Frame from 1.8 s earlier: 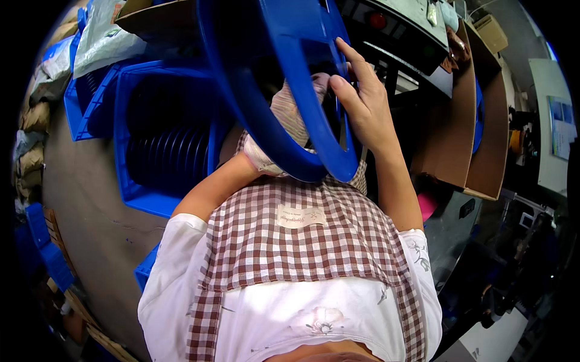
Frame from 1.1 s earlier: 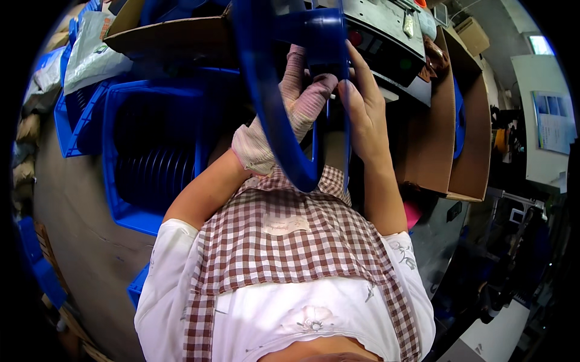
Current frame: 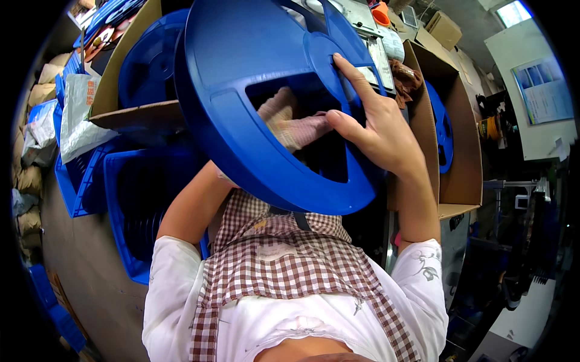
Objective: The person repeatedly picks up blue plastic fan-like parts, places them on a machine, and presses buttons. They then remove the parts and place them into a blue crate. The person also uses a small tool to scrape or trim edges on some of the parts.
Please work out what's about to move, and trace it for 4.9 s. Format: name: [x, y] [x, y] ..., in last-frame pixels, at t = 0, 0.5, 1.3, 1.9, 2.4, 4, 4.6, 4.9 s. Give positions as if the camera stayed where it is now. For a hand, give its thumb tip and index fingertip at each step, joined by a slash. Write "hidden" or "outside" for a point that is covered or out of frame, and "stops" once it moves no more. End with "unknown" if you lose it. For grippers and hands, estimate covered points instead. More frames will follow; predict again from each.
blue plastic reel: [299, 77] [326, 22] [335, 18] [335, 18] [335, 18] [116, 222] [155, 200] [161, 197]
blue reel half with three windows: [440, 127] [440, 127] [440, 127] [440, 127] [443, 120] [452, 185] [449, 189] [452, 183]
left hand: [323, 120]/[314, 79] [255, 16]/[263, 10] [238, 87]/[226, 63] [229, 117]/[218, 94] [200, 110]/[188, 94] [77, 214]/[76, 203] [121, 193]/[118, 187] [119, 121]/[115, 104]
right hand: [330, 115]/[342, 55] [340, 23]/[347, 0] [376, 35]/[384, 1] [385, 109]/[408, 91] [458, 122]/[472, 131] [452, 210]/[436, 177] [452, 209]/[431, 179] [447, 210]/[429, 178]

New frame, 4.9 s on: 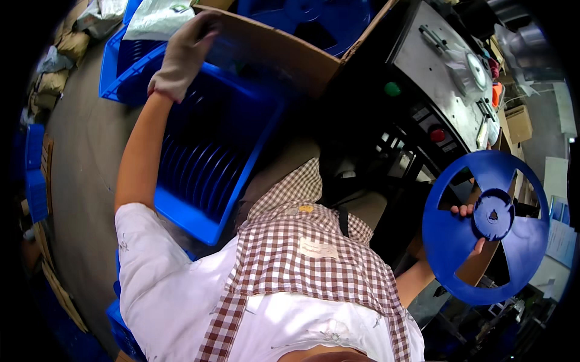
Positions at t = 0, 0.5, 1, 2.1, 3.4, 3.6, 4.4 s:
blue reel half with three windows: [489, 222] [493, 253] [504, 225] [417, 241] [371, 178] [372, 172] [398, 178]
blue ribbed reel half: [304, 14] [272, 8] outside [414, 232] [274, 158] [278, 155] [325, 159]
left hand: [213, 33]/[218, 16] [264, 6]/outside [241, 3]/outside [363, 259]/[433, 240] [355, 206]/[335, 144] [356, 203]/[338, 143] [381, 207]/[380, 150]
right hand: [484, 240]/[477, 208] [483, 268]/[481, 240] [487, 246]/[506, 241] [406, 243]/[411, 203] [390, 221]/[408, 156] [391, 215]/[408, 155] [399, 216]/[416, 157]

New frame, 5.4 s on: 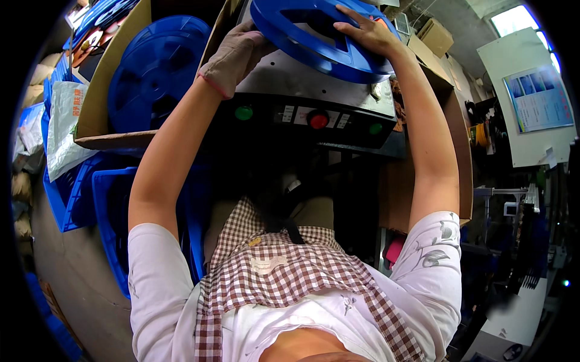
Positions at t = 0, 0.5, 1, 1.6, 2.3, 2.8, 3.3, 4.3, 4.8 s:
blue reel half with three windows: [324, 20] [326, 34] [326, 34] [326, 34] [326, 34] [325, 23] [126, 240] [149, 202] hidden
blue ribbed reel half: [322, 38] [322, 55] [322, 55] [322, 55] [322, 55] [322, 40] [133, 246] [151, 212] hidden
blue reel half with three windows: hidden hidden [445, 160] [429, 144] [502, 189] [459, 237] [399, 206] [401, 204] [419, 215]
blue ribbed reel half: [161, 77] [161, 77] [161, 77] [161, 77] [161, 77] [161, 77] [161, 77] [161, 77] [143, 57]
left hand: [268, 31]/[275, 14] [237, 113]/[220, 77] [224, 119]/[213, 89] [210, 135]/[196, 113] [215, 112]/[202, 84] [262, 22]/[272, 13] [84, 221]/[84, 208] [117, 150]/[116, 133] [144, 94]/[132, 59]
right hand: [338, 23]/[348, 3] [410, 98]/[420, 77] [372, 136]/[395, 118] [422, 135]/[426, 131] [498, 198]/[492, 181] [462, 280]/[448, 237] [416, 239]/[396, 217] [412, 243]/[386, 215] [408, 235]/[399, 212]

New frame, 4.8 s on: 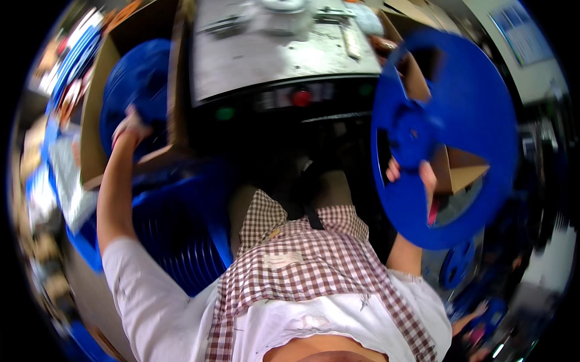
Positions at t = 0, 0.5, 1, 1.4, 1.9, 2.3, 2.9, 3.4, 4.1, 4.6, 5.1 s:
blue reel half with three windows: [430, 136] [371, 116] [238, 130] [239, 135] [282, 118] [273, 112] [254, 21] [248, 17] [254, 18] stops
blue ribbed reel half: [140, 95] [106, 108] [183, 152] [190, 158] [232, 143] [233, 134] [262, 37] [255, 31] stops
left hand: [150, 125]/[133, 101] [115, 119]/[94, 106] [221, 149]/[214, 126] [243, 154]/[248, 147] [252, 156]/[251, 138] [269, 150]/[259, 128] [198, 41]/[202, 31] [197, 42]/[201, 34] [211, 107]/[191, 86] [195, 118]/[182, 106] [186, 124]/[177, 110]
right hand: [424, 160]/[406, 139] [378, 143]/[387, 120] [255, 141]/[258, 106] [259, 145]/[266, 106] [267, 143]/[268, 112] [273, 141]/[277, 105] [266, 18]/outside [255, 15]/outside [327, 76]/[340, 55] [389, 49]/[393, 43] [399, 77]/[400, 73]

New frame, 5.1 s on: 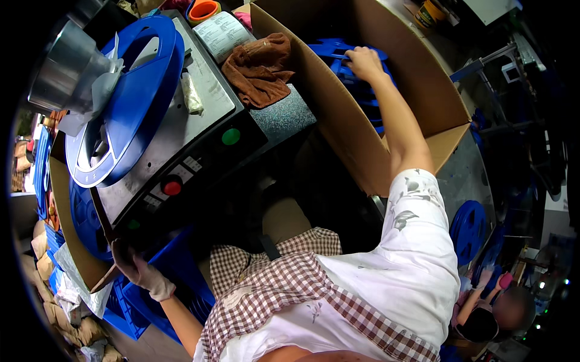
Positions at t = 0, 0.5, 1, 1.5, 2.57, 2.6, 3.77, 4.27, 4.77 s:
blue reel half with three windows: [118, 98] [118, 98] [118, 98] [100, 96] [162, 295] [159, 293] hidden hidden hidden
blue ribbed reel half: [138, 107] [138, 107] [138, 107] [119, 101] [171, 300] [168, 298] hidden hidden hidden
blue reel half with three windows: [349, 63] [360, 79] [373, 186] [407, 244] hidden hidden [428, 245] [296, 259] [284, 323]
blue ribbed reel half: [89, 217] [89, 217] [89, 217] [89, 217] hidden hidden [73, 222] [68, 279] [226, 275]
left hand: [130, 252]/[115, 244] [277, 220]/[279, 156] [317, 289]/[320, 262] [86, 155]/[84, 146] [141, 306]/[136, 303] [143, 305]/[139, 302] [75, 227]/[52, 230] unknown
right hand: [348, 62]/[348, 56] [407, 153]/[395, 143] [362, 230]/[336, 180] [397, 275]/[362, 244] unknown

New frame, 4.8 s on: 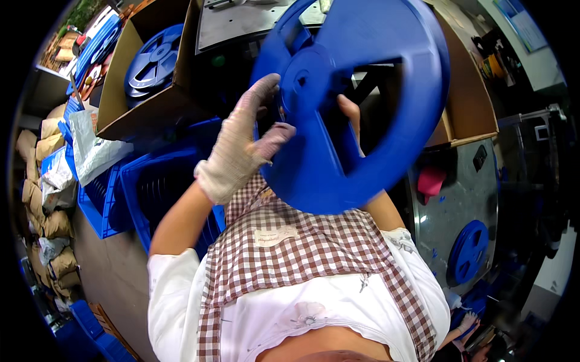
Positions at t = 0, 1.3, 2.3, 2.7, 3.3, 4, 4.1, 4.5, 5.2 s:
blue reel half with three windows: [358, 100] [224, 107] [236, 89] [270, 0] outside outside outside outside outside
blue ribbed reel half: [317, 91] [185, 136] [196, 125] [262, 23] [271, 1] [282, 8] [276, 8] [282, 7] [282, 7]
left hand: [287, 130]/[283, 83] [252, 137]/[220, 108] [258, 116]/[251, 92] [236, 18]/[244, 5] [220, 17]/[224, 4] [225, 36]/[232, 28] [219, 45]/[221, 35] [228, 98]/[212, 77] [189, 108]/[181, 99]
right hand: [337, 93]/[308, 71] [251, 118]/[254, 78] [262, 106]/[267, 61] [294, 8]/outside outside outside outside [376, 70]/[392, 50] [456, 58]/[458, 52]

